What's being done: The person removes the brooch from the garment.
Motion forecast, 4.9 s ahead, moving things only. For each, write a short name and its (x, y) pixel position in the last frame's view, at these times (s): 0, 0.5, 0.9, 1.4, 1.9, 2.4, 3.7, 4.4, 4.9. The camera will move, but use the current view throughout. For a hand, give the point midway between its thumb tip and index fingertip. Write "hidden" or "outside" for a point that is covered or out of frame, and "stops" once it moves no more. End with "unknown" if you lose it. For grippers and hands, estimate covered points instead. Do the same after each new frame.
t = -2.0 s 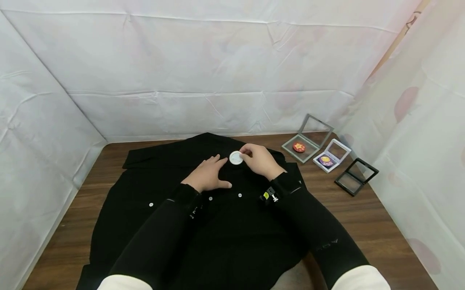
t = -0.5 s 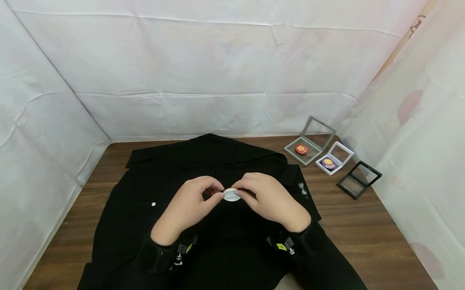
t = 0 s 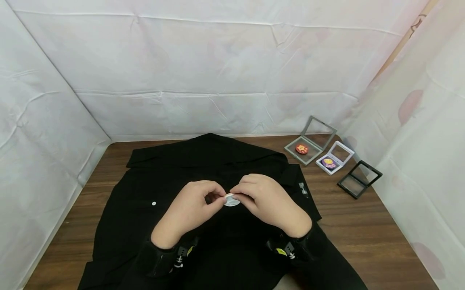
round orange brooch with white back: (232, 200) (232, 200) (227, 187) (229, 184) stops
left hand: (225, 201) (225, 200) (219, 188) (220, 188) (222, 190) stops
right hand: (231, 197) (230, 195) (229, 190) stops

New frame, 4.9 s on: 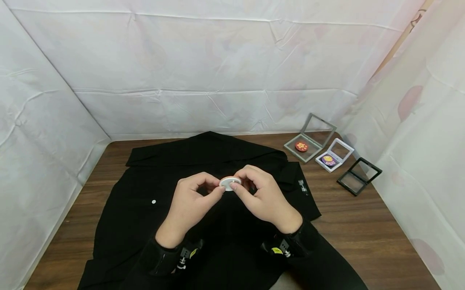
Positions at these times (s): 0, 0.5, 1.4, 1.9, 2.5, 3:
round orange brooch with white back: (230, 183) (230, 183) (235, 190) (232, 192) (240, 194) (277, 185)
left hand: (222, 189) (222, 189) (223, 188) (224, 191) (225, 192) (209, 194)
right hand: (230, 186) (230, 187) (229, 193) (227, 198) (236, 201) (270, 190)

